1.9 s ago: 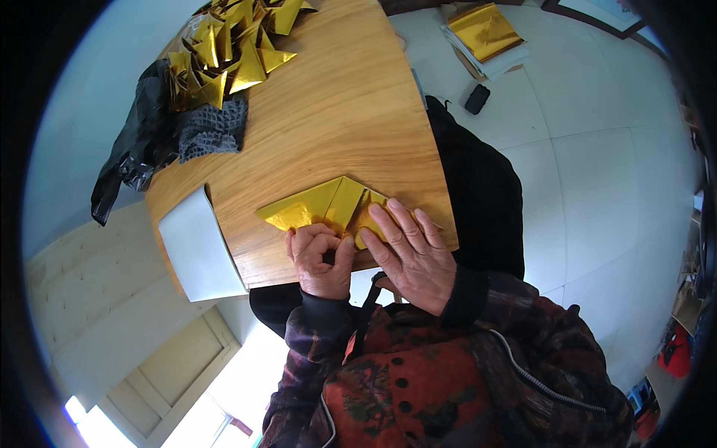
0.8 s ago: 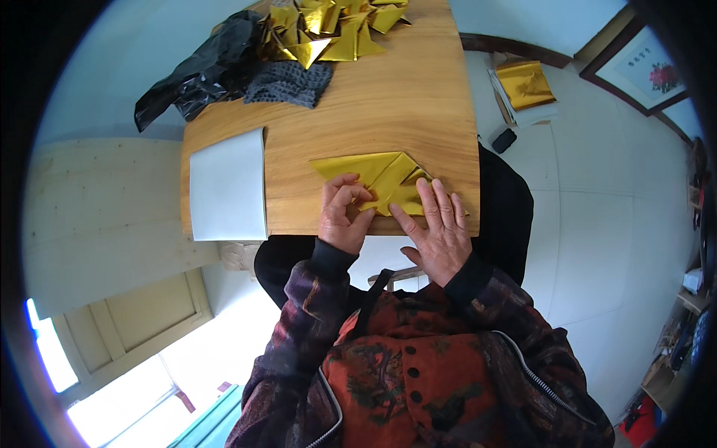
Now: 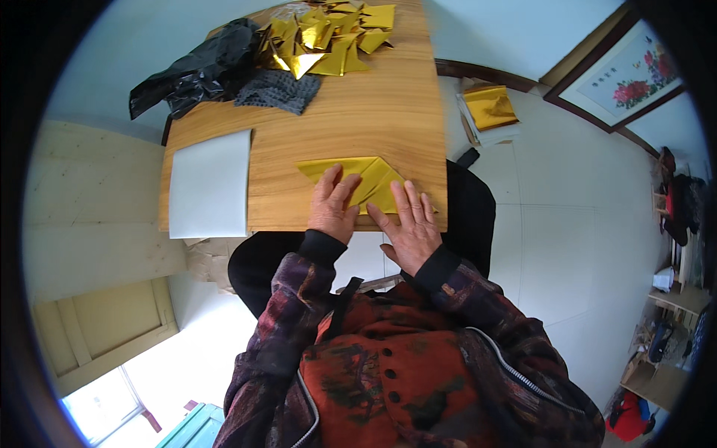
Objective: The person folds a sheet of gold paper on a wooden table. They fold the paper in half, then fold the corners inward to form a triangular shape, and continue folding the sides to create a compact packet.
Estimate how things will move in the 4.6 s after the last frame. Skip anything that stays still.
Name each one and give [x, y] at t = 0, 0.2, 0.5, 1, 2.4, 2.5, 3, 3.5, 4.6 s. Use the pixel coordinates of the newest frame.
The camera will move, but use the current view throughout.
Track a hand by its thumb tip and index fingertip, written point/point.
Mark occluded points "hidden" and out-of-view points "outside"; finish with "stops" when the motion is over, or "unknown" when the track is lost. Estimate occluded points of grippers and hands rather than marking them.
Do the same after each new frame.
folded gold paper sheet: [367, 185] [367, 185] [370, 185] [372, 183] [369, 180] [370, 181] [367, 180] [368, 181] [353, 180]
left hand: [353, 210]/[357, 179] [354, 209]/[358, 178] [356, 205]/[365, 187] [354, 204]/[365, 186] [351, 204]/[365, 183] [352, 201]/[365, 182] [348, 201]/[360, 183] [352, 202]/[363, 185] [335, 182]/[336, 179]
right hand: [385, 244]/[369, 206] [398, 242]/[388, 201] [435, 238]/[426, 201] [431, 244]/[444, 205] [369, 248]/[351, 208] [372, 248]/[358, 206] [374, 247]/[360, 206] [428, 241]/[432, 203] [398, 190]/[400, 177]

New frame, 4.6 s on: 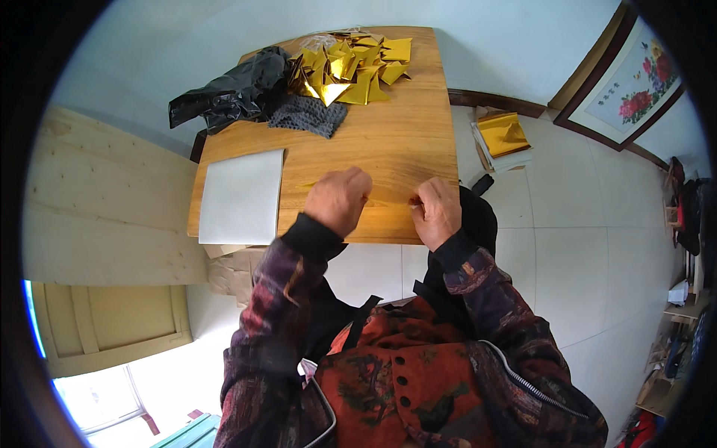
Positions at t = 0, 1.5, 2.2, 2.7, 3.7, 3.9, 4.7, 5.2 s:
folded gold paper sheet: [375, 197] [385, 209] [385, 211] [384, 212] [384, 213] [384, 213] [387, 207] [390, 203]
left hand: [360, 198]/[361, 195] [366, 210]/[369, 201] [365, 209]/[369, 199] [366, 210]/[370, 198] [365, 210]/[369, 199] [365, 209]/[369, 198] [375, 208]/[375, 197] [374, 211]/[372, 201]
right hand: [416, 208]/[418, 195] [410, 252]/[401, 214] [408, 256]/[405, 214] [399, 262]/[396, 215] [400, 265]/[394, 214] [400, 265]/[395, 214] [399, 254]/[395, 210] [400, 248]/[396, 205]

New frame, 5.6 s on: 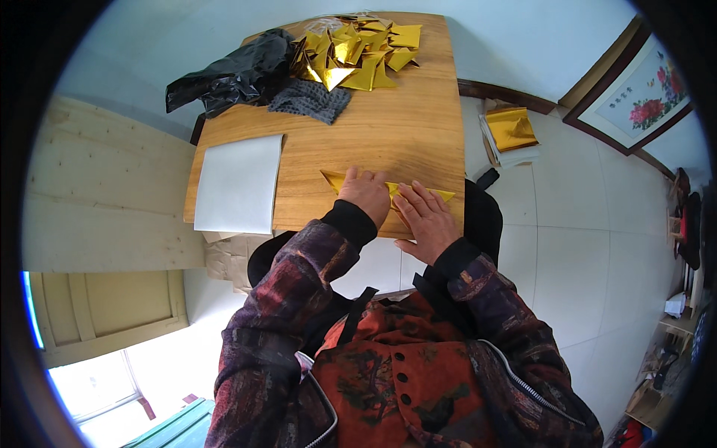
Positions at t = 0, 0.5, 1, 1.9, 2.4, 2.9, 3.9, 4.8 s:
folded gold paper sheet: [391, 193] [389, 196] [399, 201] [398, 198] [385, 212] [395, 205] [387, 192] [407, 197]
left hand: [378, 209]/[375, 192] [408, 239]/[379, 180] [401, 245]/[397, 184] [404, 244]/[400, 185] [393, 223]/[389, 184] [397, 225]/[410, 184] [382, 222]/[410, 189] [399, 225]/[427, 179]
right hand: [399, 241]/[398, 198] [403, 241]/[397, 199] [428, 252]/[414, 209] [411, 246]/[422, 192] [422, 264]/[412, 234] [427, 245]/[411, 229] [407, 212]/[416, 218] [437, 235]/[431, 228]

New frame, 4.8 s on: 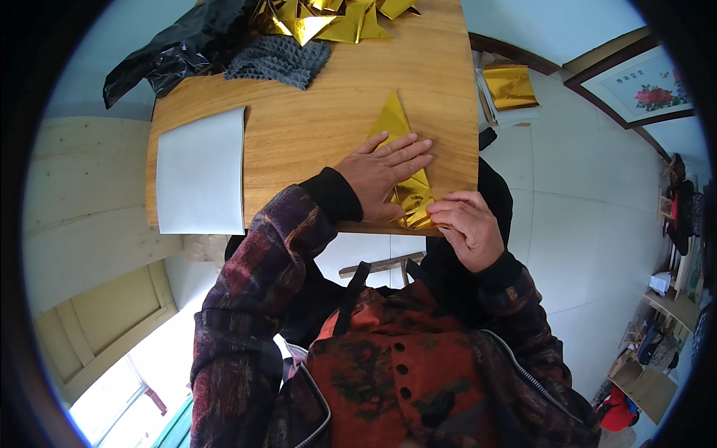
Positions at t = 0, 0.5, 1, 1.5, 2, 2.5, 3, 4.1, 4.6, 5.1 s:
folded gold paper sheet: [406, 177] [402, 164] stops
left hand: [396, 208]/[430, 155] [393, 203]/[431, 157] [389, 195]/[431, 155] [389, 191]/[429, 141] [386, 187]/[428, 154] [384, 180]/[419, 158] [388, 178]/[418, 160] [398, 184]/[420, 153] stops
right hand: [442, 225]/[436, 218] [429, 190]/[433, 192] [425, 182]/[431, 184] [425, 179]/[431, 180] [423, 179]/[435, 177] [421, 177]/[432, 178] [424, 179]/[434, 179] [402, 241]/[407, 192] [402, 240]/[404, 192] [435, 196]/[439, 191]

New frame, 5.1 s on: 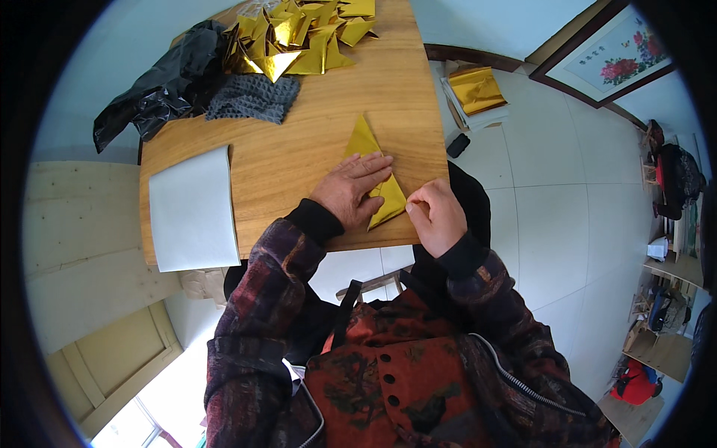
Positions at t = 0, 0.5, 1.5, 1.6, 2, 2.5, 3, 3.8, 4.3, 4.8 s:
folded gold paper sheet: [374, 179] [375, 178] [377, 176] [376, 175] [375, 175] [373, 174] [372, 173] [381, 230] [384, 249] [375, 265]
right hand: [412, 207]/[416, 201] [404, 202]/[410, 211] [386, 261]/[386, 211] [386, 263]/[381, 215] [376, 263]/[359, 224] [392, 259]/[395, 212] [380, 261]/[371, 221] [405, 244]/[409, 234] [415, 248]/[409, 228] [406, 275]/[387, 239]

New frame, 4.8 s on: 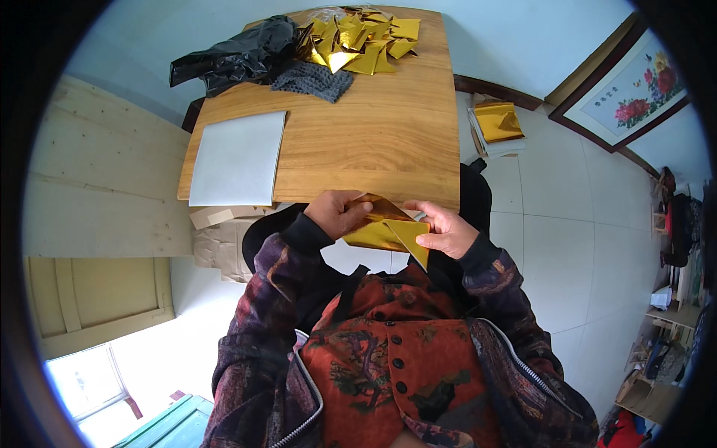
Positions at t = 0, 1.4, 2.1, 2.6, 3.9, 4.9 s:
folded gold paper sheet: [389, 227] [405, 207] [394, 187] [395, 186] [399, 180] [397, 179]
left hand: [368, 210]/[369, 210] [368, 190]/[372, 180] [386, 193]/[394, 160] [387, 200]/[394, 160] [388, 205]/[394, 166] [375, 209]/[395, 167]
right hand: [415, 237]/[403, 208] [406, 199]/[407, 189] [417, 205]/[404, 185] [418, 215]/[409, 200] [422, 203]/[423, 201] [417, 189]/[420, 189]

